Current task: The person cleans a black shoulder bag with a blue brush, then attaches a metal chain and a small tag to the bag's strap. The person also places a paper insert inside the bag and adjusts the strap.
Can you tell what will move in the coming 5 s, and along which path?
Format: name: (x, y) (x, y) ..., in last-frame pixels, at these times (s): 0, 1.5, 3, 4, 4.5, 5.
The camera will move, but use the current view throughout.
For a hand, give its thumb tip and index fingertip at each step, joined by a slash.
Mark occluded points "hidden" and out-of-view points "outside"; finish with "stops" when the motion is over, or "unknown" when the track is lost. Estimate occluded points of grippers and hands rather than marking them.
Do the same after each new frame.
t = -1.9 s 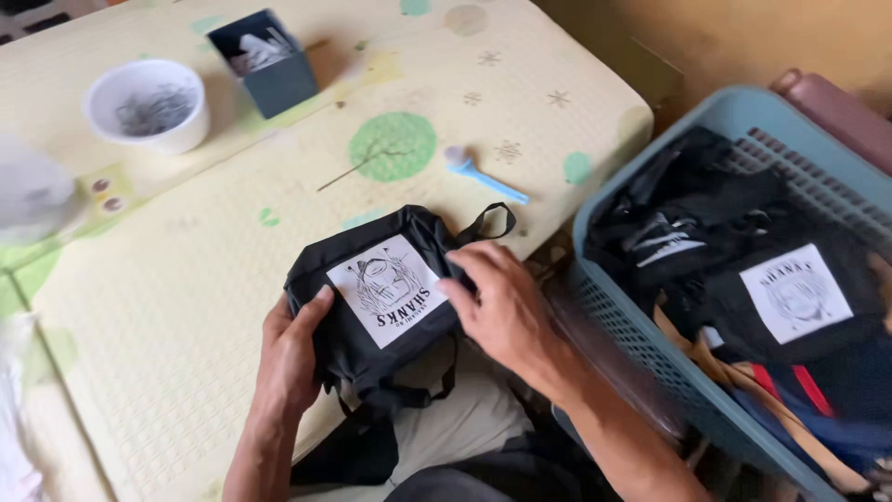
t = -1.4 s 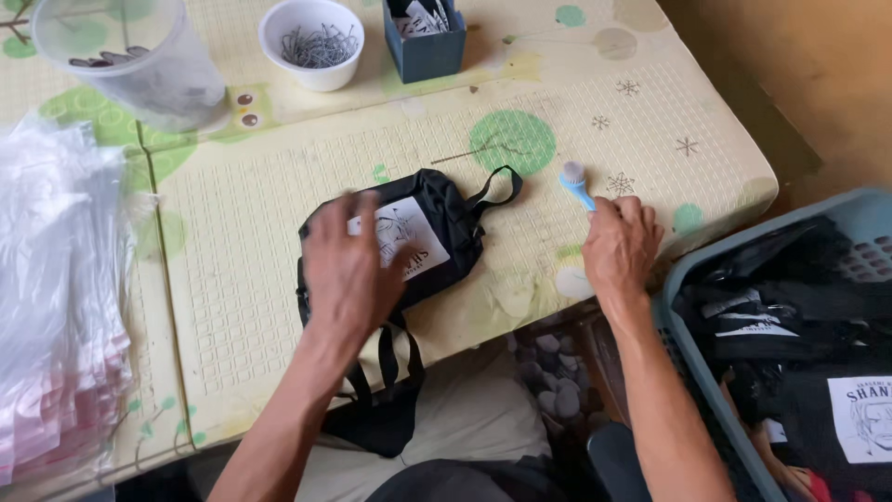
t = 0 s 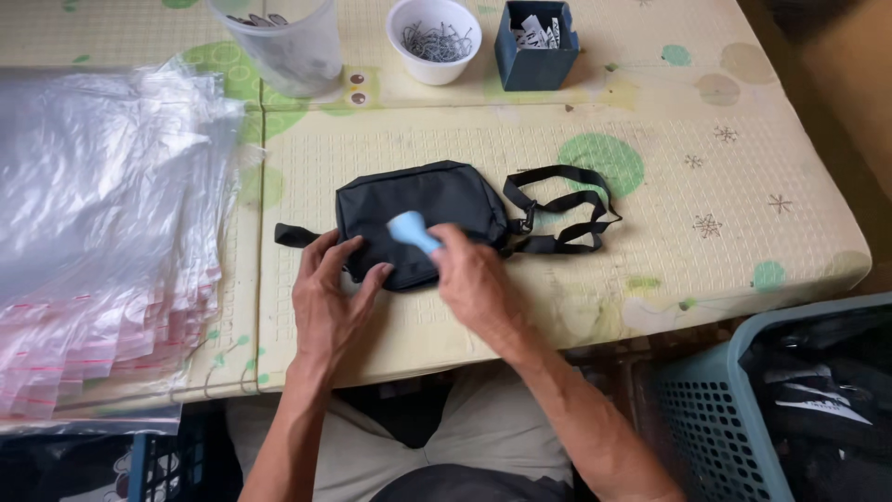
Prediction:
light blue brush: (422, 237) (402, 267) (454, 258) (488, 168) (490, 171) (382, 262)
left hand: (388, 267)/(357, 239) (391, 283)/(359, 236) (385, 270)/(361, 242) (385, 272)/(363, 244) (383, 268)/(363, 240) (384, 272)/(334, 218)
right hand: (437, 256)/(425, 234) (417, 290)/(392, 261) (472, 281)/(446, 256) (498, 182)/(486, 162) (489, 194)/(482, 167) (395, 276)/(367, 258)

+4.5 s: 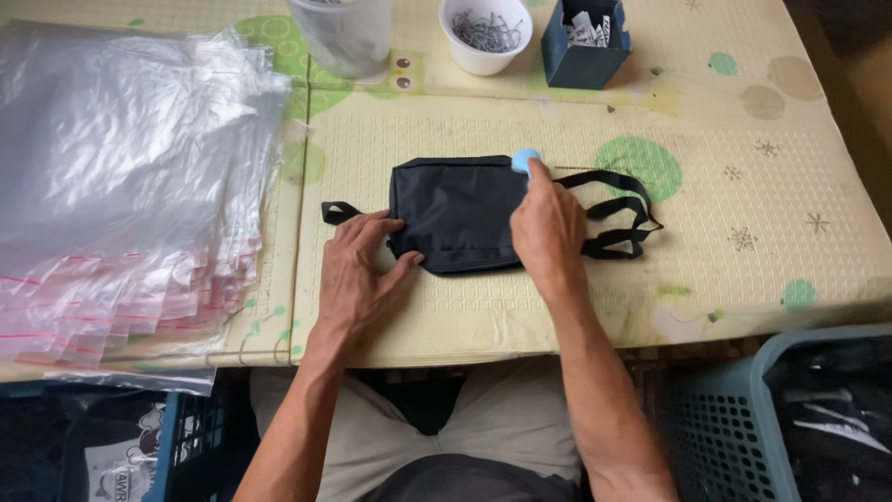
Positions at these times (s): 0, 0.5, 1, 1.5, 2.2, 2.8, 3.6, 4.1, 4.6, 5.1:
black shoulder bag with white patch: (463, 213) (468, 211) (471, 214) (478, 213) (471, 219) (478, 212) (475, 212) (478, 210) stops
light blue brush: (528, 167) (414, 249) (566, 234) (529, 246) (466, 162) (467, 290) (534, 305) (507, 259) (558, 247) (489, 268)
left hand: (420, 254)/(402, 225) (421, 258)/(376, 200) (428, 226)/(391, 189) (409, 208)/(417, 187) (420, 221)/(424, 185) (424, 214)/(416, 189) (478, 218)/(455, 230) (486, 211)/(482, 222) (479, 216)/(474, 228) (479, 216)/(474, 233)
right hand: (531, 189)/(525, 162) (436, 262)/(408, 242) (583, 270)/(571, 231) (545, 273)/(527, 240) (483, 177)/(465, 150) (491, 317)/(463, 287) (542, 321)/(530, 318) (527, 282)/(513, 269) (567, 261)/(563, 247) (493, 289)/(489, 277)

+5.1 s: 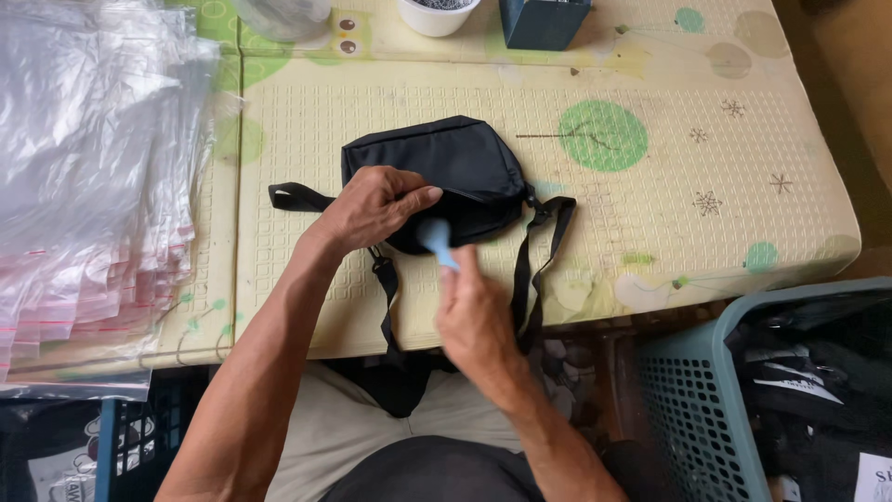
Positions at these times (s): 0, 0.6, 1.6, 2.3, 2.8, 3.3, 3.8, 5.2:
black shoulder bag with white patch: (433, 181) (429, 179) (428, 184) (424, 182) (496, 111) (444, 187) stops
light blue brush: (442, 247) (423, 264) (526, 223) (452, 380) (632, 277) (454, 252) (388, 161) (532, 154)
left hand: (429, 191)/(427, 210) (427, 195)/(422, 214) (473, 196)/(450, 207) (558, 173)/(487, 170) (498, 87)/(489, 101) (388, 225)/(344, 174) (380, 224)/(330, 184) (388, 229)/(368, 201)
right hand: (447, 269)/(442, 257) (436, 286)/(432, 274) (539, 245)/(531, 236) (458, 392)/(450, 382) (668, 317)/(650, 290) (467, 271)/(463, 257) (403, 171)/(398, 161) (547, 172)/(544, 160)

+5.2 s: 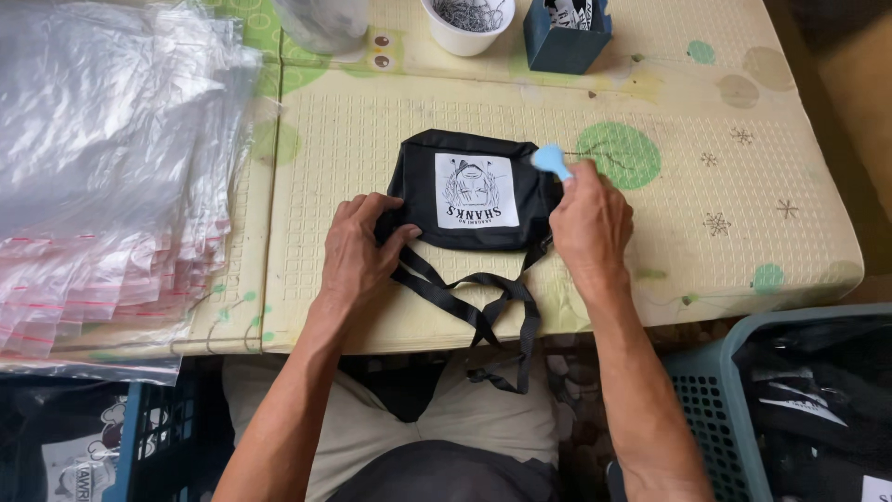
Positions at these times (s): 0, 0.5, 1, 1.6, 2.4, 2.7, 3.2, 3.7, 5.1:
light blue brush: (559, 167) (538, 170) (543, 170) (561, 161) (530, 252) (505, 253) (479, 206) (457, 165) (495, 119)
left hand: (418, 231)/(400, 204) (428, 226)/(400, 207) (442, 165)/(442, 148) (459, 187)/(441, 145) (472, 207)/(439, 144) (453, 155)/(444, 146) (423, 134)/(442, 151) (396, 122)/(438, 136) (429, 168)/(403, 145)
right hand: (572, 185)/(570, 173) (550, 187)/(546, 178) (556, 187)/(550, 179) (562, 183)/(574, 184) (562, 257)/(534, 252) (534, 262)/(514, 267) (503, 220)/(488, 208) (475, 176)/(465, 169) (511, 138)/(501, 118)

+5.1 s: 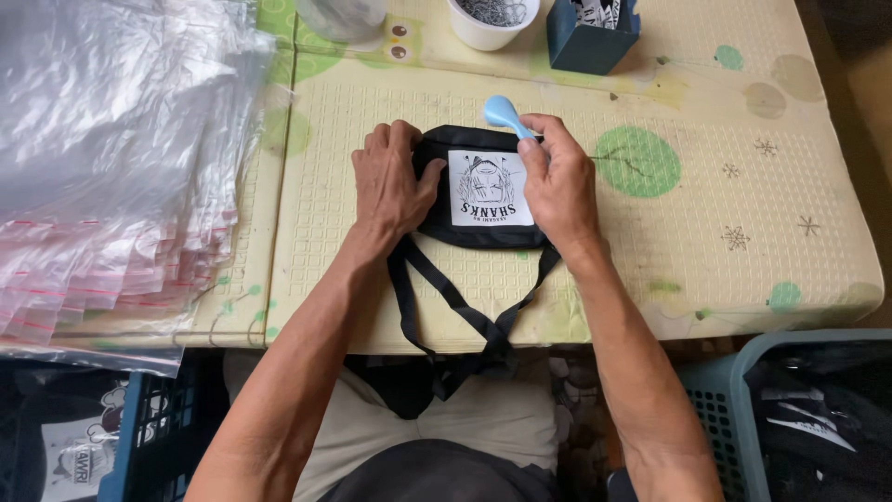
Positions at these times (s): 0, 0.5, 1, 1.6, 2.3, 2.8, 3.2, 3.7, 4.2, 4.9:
light blue brush: (514, 123) (501, 130) (493, 108) (620, 134) (574, 152) (585, 170) (567, 199) (580, 184) (622, 204) (608, 265)
left hand: (442, 168)/(417, 143) (434, 168)/(441, 145) (464, 187)/(441, 188) (501, 147)/(499, 121) (540, 167)/(543, 162) (544, 148)/(544, 150) (536, 146)/(543, 134) (532, 155)/(555, 151) (562, 171)/(554, 151) (553, 218)/(550, 149)
right hand: (530, 143)/(520, 122) (512, 148)/(508, 132) (500, 120)/(489, 105) (635, 151)/(625, 136) (592, 168)/(577, 157) (602, 188)/(589, 176) (583, 214)/(566, 205) (593, 205)/(583, 195) (638, 235)/(624, 211) (628, 284)/(608, 276)

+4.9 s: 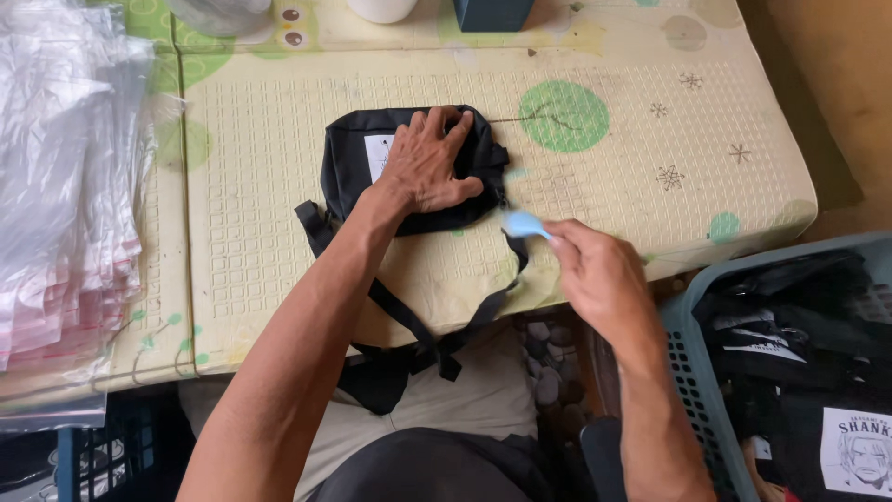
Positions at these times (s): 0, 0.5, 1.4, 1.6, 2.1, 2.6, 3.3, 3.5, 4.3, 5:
light blue brush: (535, 229) (546, 257) (509, 251) (483, 250) (454, 229) (435, 226) (487, 199) (391, 240) (474, 201) (429, 195)
left hand: (480, 188)/(468, 117) (482, 187)/(471, 115) (431, 220)/(426, 217) (428, 191)/(416, 194) (418, 166)/(416, 177) (411, 148)/(409, 161) (418, 152)/(415, 167) (418, 153)/(412, 168) (412, 143)/(407, 162) (374, 176)/(368, 148)
right hand: (557, 244)/(538, 239) (569, 269)/(547, 257) (522, 272)/(512, 246) (497, 275)/(491, 248) (457, 261)/(461, 241) (445, 252)/(442, 234) (488, 228)/(483, 211) (407, 266)/(395, 244) (475, 222)/(474, 205) (441, 222)/(436, 190)

